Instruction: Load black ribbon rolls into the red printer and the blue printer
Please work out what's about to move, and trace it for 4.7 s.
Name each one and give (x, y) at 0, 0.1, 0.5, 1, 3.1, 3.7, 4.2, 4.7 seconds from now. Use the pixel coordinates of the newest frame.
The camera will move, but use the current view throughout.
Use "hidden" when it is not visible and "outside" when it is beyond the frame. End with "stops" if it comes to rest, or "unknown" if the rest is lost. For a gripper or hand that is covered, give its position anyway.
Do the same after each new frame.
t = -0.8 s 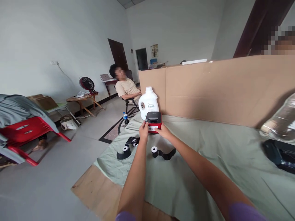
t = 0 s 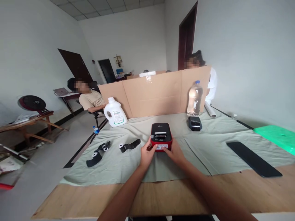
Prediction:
black ribbon roll: (123, 148) (123, 148) (123, 148) (123, 148) (123, 148) (123, 147) (133, 135) (158, 135)

